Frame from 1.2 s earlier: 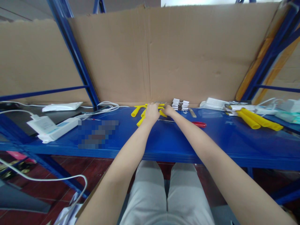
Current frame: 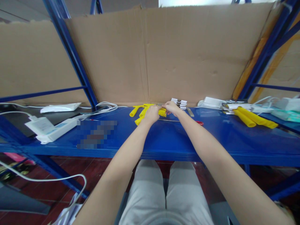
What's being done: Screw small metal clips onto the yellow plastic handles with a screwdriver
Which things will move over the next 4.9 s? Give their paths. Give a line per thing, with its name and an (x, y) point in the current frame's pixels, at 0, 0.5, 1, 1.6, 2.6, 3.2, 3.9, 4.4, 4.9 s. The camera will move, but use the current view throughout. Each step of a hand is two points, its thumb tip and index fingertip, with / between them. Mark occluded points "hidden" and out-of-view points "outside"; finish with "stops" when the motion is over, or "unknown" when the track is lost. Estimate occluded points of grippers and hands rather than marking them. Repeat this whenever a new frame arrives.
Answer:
thin metal blade: (162, 105) (164, 101) (182, 93) (191, 112) stops
right hand: (161, 106)/(162, 108) (165, 101)/(165, 103) (186, 95)/(184, 94) (190, 109)/(188, 109) (189, 110)/(188, 112) (189, 112)/(188, 113) (187, 113)/(188, 114) (189, 113)/(189, 114) unknown

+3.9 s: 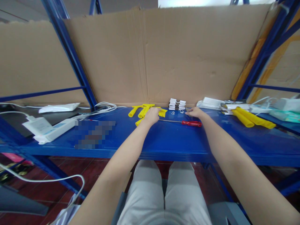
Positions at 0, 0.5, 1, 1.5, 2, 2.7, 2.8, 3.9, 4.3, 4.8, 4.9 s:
yellow T-shaped plastic handle: (141, 121) (141, 121) (144, 117) (153, 113) (154, 117) (158, 112) (158, 111) (152, 112) stops
yellow T-shaped plastic handle: (133, 112) (133, 112) (133, 112) (133, 112) (133, 112) (133, 112) (133, 112) (135, 110) (136, 109) (139, 109) (140, 109)
left hand: (157, 114)/(162, 110) (157, 114)/(162, 110) (155, 109)/(159, 105) (156, 105)/(157, 103) (155, 109)/(155, 106) (160, 110)/(161, 108) (161, 110)/(162, 108) (140, 109)/(139, 107) (141, 110)/(139, 109) (142, 106)/(140, 105) (142, 105)/(141, 104)

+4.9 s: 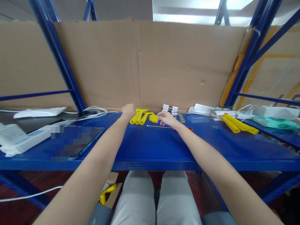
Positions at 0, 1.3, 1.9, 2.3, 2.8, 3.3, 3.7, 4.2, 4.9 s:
yellow T-shaped plastic handle: (132, 115) (122, 118) stops
yellow scraper with blade: (235, 122) (235, 122) (230, 118) (232, 114) (231, 101) (198, 92) (165, 105) (165, 111) (163, 113)
black and white card sleeve: (219, 112) (219, 112) (219, 113) (222, 110) (220, 97) (188, 89) (155, 102) (157, 108) (159, 111)
left hand: (135, 111)/(133, 110) (143, 116)/(146, 114) (143, 116)/(146, 114) (144, 116)/(146, 115) (144, 116)/(147, 114) (150, 116)/(149, 105) (155, 115)/(149, 99) (157, 114)/(154, 101) (161, 113)/(161, 105)
right hand: (158, 118)/(156, 116) (230, 117)/(236, 114) (231, 120)/(233, 116) (233, 118)/(235, 114) (235, 104)/(234, 99) (205, 94)/(203, 89) (170, 108)/(166, 104) (168, 114)/(164, 108) (165, 115)/(164, 106)

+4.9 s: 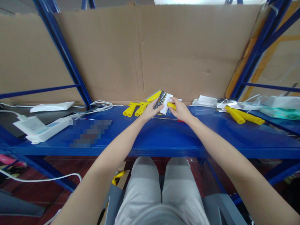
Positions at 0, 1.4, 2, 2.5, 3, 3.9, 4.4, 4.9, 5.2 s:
yellow scraper with blade: (168, 104) (166, 111) (159, 103) (153, 101) (149, 100) (141, 98) (140, 98) (144, 98) (143, 98)
black and white card sleeve: (163, 103) (163, 106) (162, 102) (160, 101) (159, 104) (175, 98) (174, 94) (173, 95) (172, 95)
left hand: (165, 105)/(164, 97) (163, 105)/(166, 104) (157, 96)/(159, 97) (153, 92)/(157, 93) unknown
right hand: (169, 107)/(168, 98) (167, 101)/(167, 96) (169, 96)/(172, 105) (167, 100)/(170, 107) (166, 100)/(170, 107) (183, 96)/(184, 96) (181, 93)/(181, 92) (178, 91)/(178, 93) (178, 94)/(178, 93)

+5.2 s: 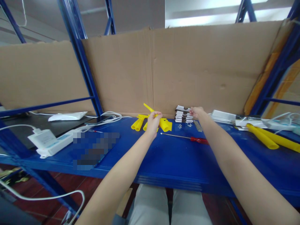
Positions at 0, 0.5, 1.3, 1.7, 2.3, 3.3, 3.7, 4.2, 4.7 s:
yellow scraper with blade: (154, 112) (154, 113) (154, 112) (154, 112) (159, 119) (161, 133) (161, 135) (162, 136) (170, 128)
black and white card sleeve: (183, 109) (183, 110) (182, 115) (182, 114) (187, 113) stops
left hand: (162, 115)/(161, 114) (162, 116)/(161, 114) (162, 116)/(161, 114) (163, 116)/(162, 114) (163, 120)/(159, 113) (169, 128)/(170, 129) (172, 131)/(172, 128) (173, 133)/(174, 127) (173, 132)/(173, 122)
right hand: (190, 108)/(189, 107) (184, 109)/(183, 107) (186, 113)/(183, 115) (187, 115)/(183, 114) (195, 123)/(191, 120) (196, 130)/(197, 133) (194, 130)/(196, 133) (179, 129)/(182, 132) (180, 128)/(183, 133)

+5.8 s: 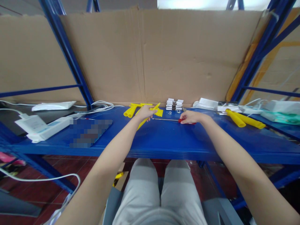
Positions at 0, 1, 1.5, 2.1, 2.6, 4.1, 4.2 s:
yellow scraper with blade: (147, 116) (144, 119) (144, 120) (144, 119) (142, 113) (142, 111) (142, 111)
red-handled screwdriver: (182, 121) (185, 114) (185, 112) (185, 112) (181, 109) (177, 114) (177, 114)
left hand: (156, 111)/(155, 107) (152, 114)/(152, 114) (153, 114)/(152, 114) (153, 114)/(152, 114) (149, 106)/(149, 108) (147, 105)/(149, 106) (147, 105)/(149, 106)
right hand: (181, 124)/(181, 123) (186, 116)/(187, 115) (185, 114)/(185, 113) (184, 114)/(185, 114) (179, 112)/(180, 110) (173, 117)/(176, 118) (173, 116)/(176, 118)

